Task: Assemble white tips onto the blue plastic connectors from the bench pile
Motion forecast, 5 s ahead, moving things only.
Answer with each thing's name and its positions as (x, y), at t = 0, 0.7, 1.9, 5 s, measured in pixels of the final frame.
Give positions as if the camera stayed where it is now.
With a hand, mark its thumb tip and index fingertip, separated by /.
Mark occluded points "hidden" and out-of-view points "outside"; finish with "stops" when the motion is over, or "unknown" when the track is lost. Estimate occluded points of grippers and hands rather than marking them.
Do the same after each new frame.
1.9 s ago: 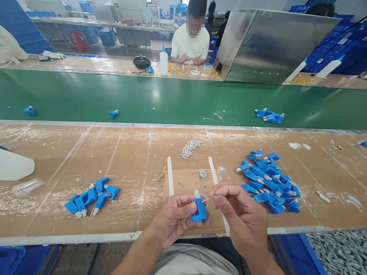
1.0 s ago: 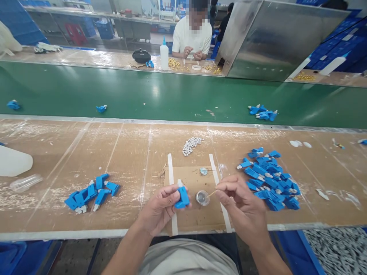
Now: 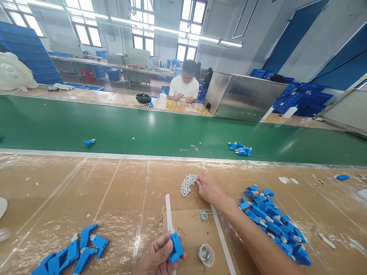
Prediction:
blue plastic connector: (176, 247) (203, 247) (212, 267) hidden
small white tip: hidden (216, 243) (219, 263) hidden
left hand: (176, 243)/(179, 238) (208, 247)/(213, 241) (215, 259)/(216, 272) (232, 136)/(228, 135)
right hand: (197, 182)/(197, 184) (221, 239)/(216, 248) (233, 270)/outside unknown

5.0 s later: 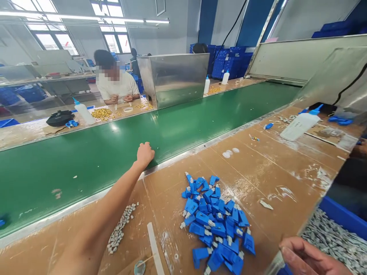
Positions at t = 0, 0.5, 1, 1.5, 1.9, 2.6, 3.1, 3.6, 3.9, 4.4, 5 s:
left hand: (161, 144)/(160, 142) (114, 248)/(134, 262) unknown

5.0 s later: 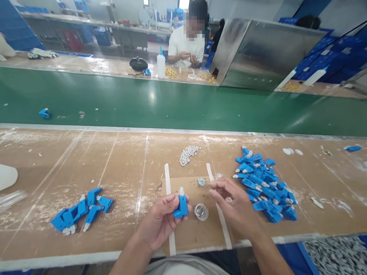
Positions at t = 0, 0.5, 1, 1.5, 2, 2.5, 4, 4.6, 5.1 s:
blue plastic connector: (182, 206) (179, 202) (180, 193) (188, 201) (196, 209) (199, 211) (151, 115) stops
blue plastic connector: hidden hidden hidden hidden hidden hidden hidden (235, 144) (187, 191)
small white tip: hidden hidden hidden (246, 184) (228, 210) (211, 213) hidden hidden hidden
left hand: (181, 197)/(188, 198) (174, 194)/(181, 194) (177, 189)/(184, 189) (196, 201)/(204, 202) (202, 211)/(209, 210) (204, 215)/(210, 209) (223, 128)/(220, 124) (241, 143)/(232, 146) (192, 189)/(185, 187)
right hand: (210, 188)/(207, 184) (191, 152)/(193, 154) (208, 159)/(205, 162) (251, 188)/(241, 181) (231, 211)/(224, 211) (214, 216)/(210, 218) (271, 222)/(262, 230) (257, 220)/(255, 230) (204, 203)/(201, 205)

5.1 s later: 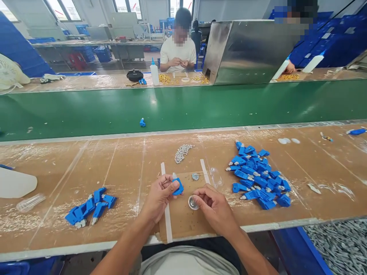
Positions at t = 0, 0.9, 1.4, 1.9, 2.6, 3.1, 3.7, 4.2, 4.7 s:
blue plastic connector: (177, 186) (178, 207) (173, 203) (164, 196) (148, 193) (146, 194) (163, 193) (174, 201) (171, 200)
small white tip: hidden hidden hidden hidden hidden hidden (206, 177) (192, 193) hidden
left hand: (181, 183)/(177, 182) (187, 198)/(194, 207) (186, 198)/(194, 207) (174, 193)/(181, 197) (162, 191)/(169, 193) (160, 190)/(166, 194) (178, 189)/(188, 188) (185, 196)/(193, 194) (188, 196)/(193, 193)
right hand: (195, 196)/(194, 198) (208, 196)/(204, 196) (204, 199)/(197, 201) (203, 196)/(200, 197) (180, 162)/(178, 166) (175, 163)/(178, 165) (207, 179)/(203, 175) (193, 194)/(192, 197) (191, 196)/(191, 201)

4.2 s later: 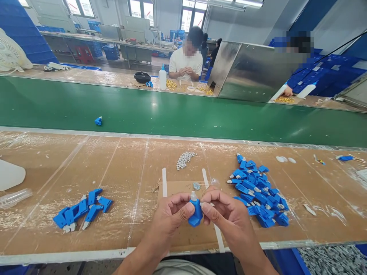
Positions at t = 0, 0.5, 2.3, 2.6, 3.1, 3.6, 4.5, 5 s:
blue plastic connector: (195, 212) (190, 211) (176, 117) stops
blue plastic connector: hidden hidden (248, 168) (250, 169) (232, 176) (230, 198) (218, 197) (178, 187)
right hand: (203, 205)/(201, 208) (200, 207)/(199, 212) (259, 228)/(255, 241) (254, 220)/(251, 232) (233, 212)/(231, 213) (225, 196)/(216, 191) (217, 201)/(221, 193) (201, 207)/(199, 211)

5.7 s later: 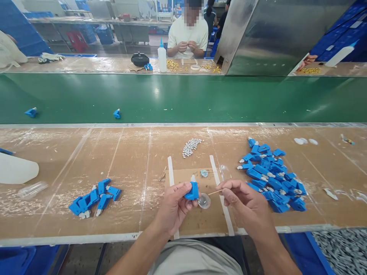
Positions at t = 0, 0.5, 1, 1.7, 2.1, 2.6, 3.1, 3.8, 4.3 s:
blue plastic connector: (192, 191) (199, 198) (197, 198) (178, 188) (172, 187) (169, 188) (176, 185) (191, 191) (198, 188)
thin wooden stick: (215, 192) (214, 191) (211, 193) (203, 201) (203, 201) (203, 201) (203, 201) hidden hidden
small white tip: hidden hidden hidden hidden hidden hidden (194, 176) (198, 185) (206, 184)
left hand: (191, 183)/(194, 192) (199, 188)/(205, 200) (199, 189)/(206, 201) (178, 182)/(183, 188) (175, 182)/(179, 187) (173, 182)/(178, 189) (180, 177)/(187, 184) (193, 183)/(197, 187) (203, 183)/(207, 186)
right hand: (224, 189)/(221, 191) (223, 191)/(220, 190) (219, 194)/(214, 193) (210, 188)/(210, 185) (190, 157)/(189, 159) (185, 156)/(186, 159) (193, 173)/(196, 179) (199, 184)/(199, 192) (205, 182)/(210, 186)

